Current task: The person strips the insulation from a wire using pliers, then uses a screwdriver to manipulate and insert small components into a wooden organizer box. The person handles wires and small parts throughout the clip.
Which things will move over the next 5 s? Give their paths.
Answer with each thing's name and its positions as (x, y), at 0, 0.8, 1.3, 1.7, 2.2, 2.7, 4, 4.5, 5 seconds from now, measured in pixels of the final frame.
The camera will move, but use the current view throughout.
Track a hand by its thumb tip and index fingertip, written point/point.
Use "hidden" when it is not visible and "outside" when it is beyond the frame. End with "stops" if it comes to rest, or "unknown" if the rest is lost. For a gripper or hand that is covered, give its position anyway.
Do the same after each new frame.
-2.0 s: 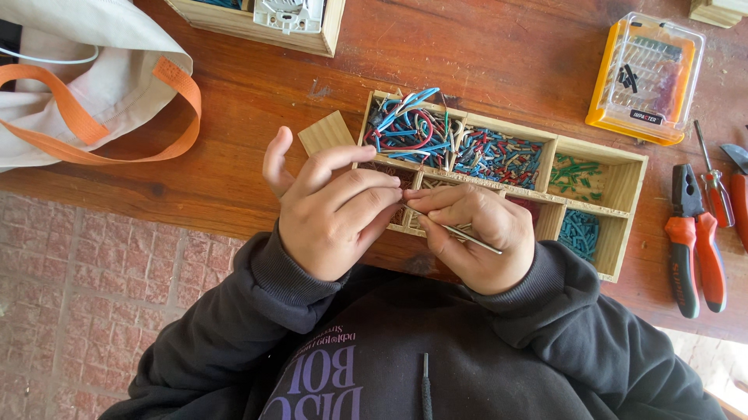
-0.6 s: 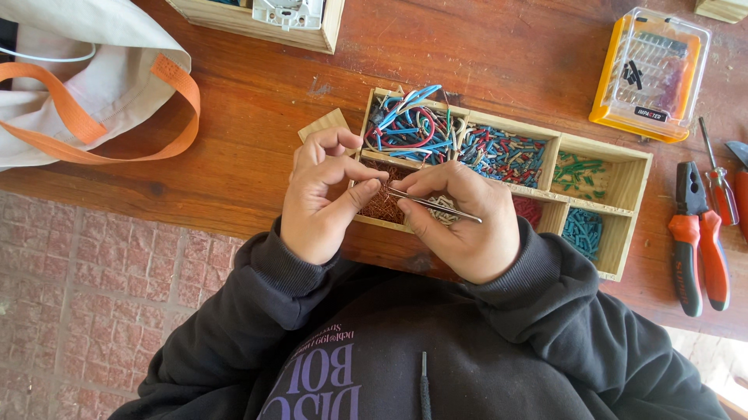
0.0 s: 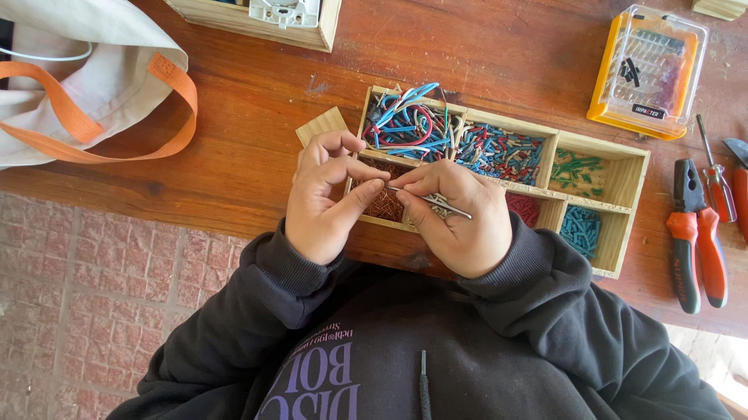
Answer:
metal tweezers: (431, 202) (423, 203) (426, 204) (425, 207) (425, 206) (434, 211) (438, 227) stops
left hand: (382, 184)/(386, 179) (374, 176)/(378, 174) (384, 186)/(384, 182) (370, 175)/(369, 181) (379, 181)/(378, 185) (386, 188)/(380, 182) (392, 192)/(385, 190) (387, 180)/(388, 191) (392, 183)/(394, 190)
right hand: (399, 189)/(410, 190) (391, 194)/(402, 189) (395, 193)/(405, 194) (394, 197)/(405, 198) (393, 194)/(402, 194) (401, 197)/(413, 201) (397, 208)/(409, 209) (409, 207)/(418, 212) (410, 210)/(417, 210)

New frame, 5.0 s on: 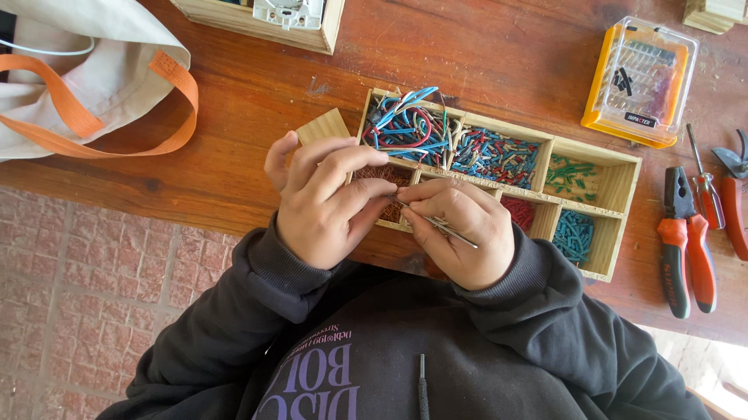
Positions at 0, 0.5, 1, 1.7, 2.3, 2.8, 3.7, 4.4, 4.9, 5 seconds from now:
metal tweezers: (437, 224) (432, 223) (438, 217) (431, 209) (430, 209) (427, 211) (423, 210) (425, 208) (451, 210) (487, 218)
short blue insulated wire piece: hidden hidden hidden (387, 194) (385, 192) hidden hidden hidden (397, 192) (428, 197)
left hand: (391, 184)/(392, 191) (385, 178)/(385, 194) (369, 178)/(372, 176) (380, 185)/(385, 185) (379, 185)/(382, 185) (375, 182)/(376, 187) (373, 182)/(374, 187) (377, 181)/(374, 184) (372, 177)/(382, 171) (357, 163)/(368, 151)
right hand: (407, 211)/(415, 211) (401, 210)/(406, 209) (408, 205)/(417, 209) (398, 201)/(408, 198) (393, 197)/(406, 198) (392, 200)/(403, 200) (388, 200)/(401, 198) (391, 200)/(401, 195) (419, 200)/(430, 199) (455, 206)/(465, 205)

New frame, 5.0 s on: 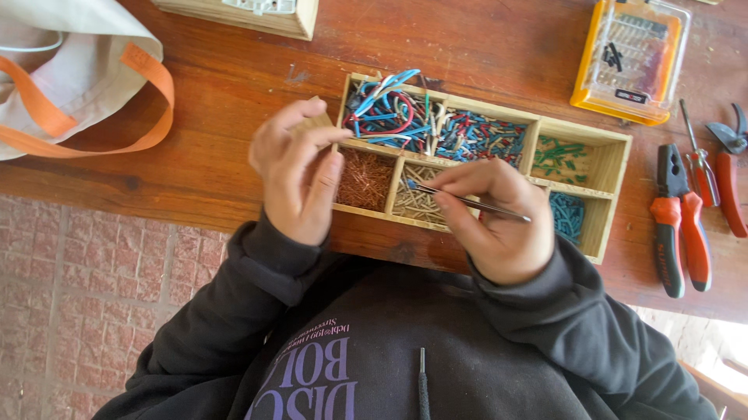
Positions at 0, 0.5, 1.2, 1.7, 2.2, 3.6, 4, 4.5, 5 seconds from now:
metal tweezers: (472, 203) (616, 269) (568, 155) (532, 145) (578, 146) (550, 151) (512, 130) (521, 136) (611, 235)
left hand: (337, 151)/(348, 139) (313, 136)/(325, 133) (311, 133)/(323, 137) (314, 130)/(329, 134) (317, 130)/(333, 137) (316, 137)/(328, 146) stops
right hand: (439, 193)/(449, 191) (592, 249)/(603, 252) (554, 153)/(542, 143) (515, 141)/(512, 137) (542, 159)/(540, 152) (534, 149)/(543, 144) (532, 127)/(520, 129) (546, 127)/(533, 134) (636, 237)/(626, 229)

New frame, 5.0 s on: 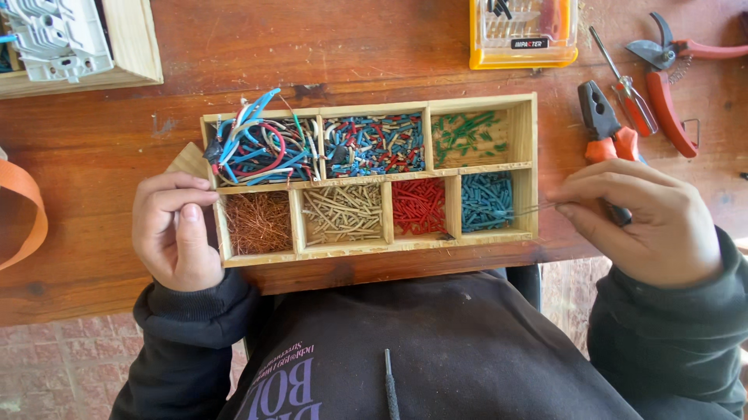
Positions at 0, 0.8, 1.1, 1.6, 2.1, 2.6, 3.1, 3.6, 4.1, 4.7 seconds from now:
metal tweezers: (540, 208) (417, 138) (416, 139) (478, 219) (473, 205) (469, 190) (464, 175) hidden hidden hidden
right hand: (565, 204)/(554, 198) (422, 136)/(426, 138) (424, 135)/(428, 137) (496, 210)/(485, 202) (433, 121)/(430, 121) (418, 110)/(419, 118) (473, 158)/(467, 153) (450, 139)/(443, 134) (370, 87)/(386, 101) (419, 116)/(414, 121)

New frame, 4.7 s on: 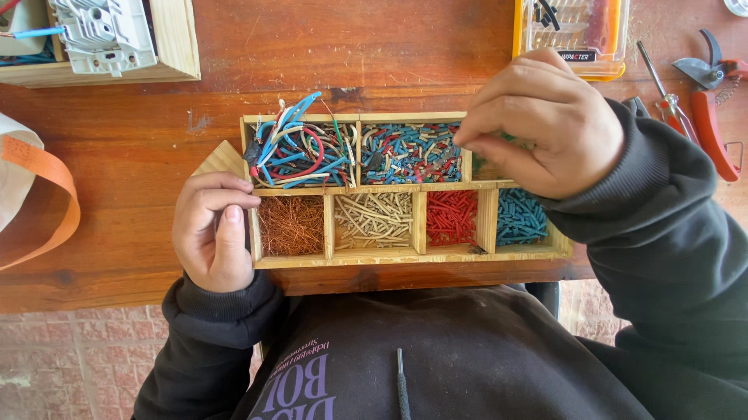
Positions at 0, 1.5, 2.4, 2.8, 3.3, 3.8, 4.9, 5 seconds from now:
metal tweezers: hidden (414, 129) (494, 206) (424, 139) (416, 132) (432, 139) hidden hidden
right hand: (466, 131)/(461, 136) (435, 113)/(436, 120) (517, 199)/(510, 192) (447, 118)/(443, 126) (435, 112)/(431, 123) (449, 125)/(444, 128) (509, 180)/(500, 179) (483, 137)/(481, 137)

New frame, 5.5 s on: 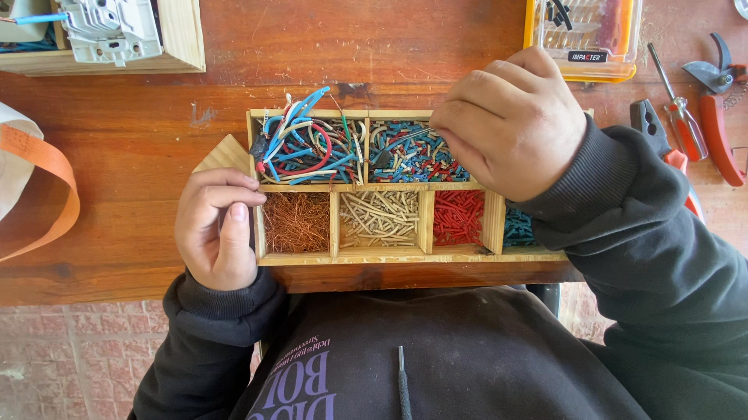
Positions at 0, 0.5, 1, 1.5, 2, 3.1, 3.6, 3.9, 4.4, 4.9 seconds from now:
metal tweezers: (418, 132) (496, 218) (424, 130) (435, 129) (449, 123) (398, 116) (521, 132) (589, 128) (593, 80) (577, 81)
left hand: (235, 202)/(261, 202) (236, 200)/(260, 201) (234, 201)/(260, 200) (234, 202)/(260, 202) (234, 202)/(259, 202) (237, 201)/(260, 198) (230, 199)/(256, 199) (232, 204)/(262, 203) (216, 214)/(244, 202) (236, 247)/(250, 220)
right hand: (442, 111)/(438, 119) (522, 204)/(509, 206) (449, 114)/(448, 123) (452, 110)/(453, 118) (478, 107)/(479, 115) (418, 108)/(421, 108) (530, 142)/(519, 119) (560, 132)/(559, 111) (575, 88)/(570, 67) (568, 85)/(556, 69)

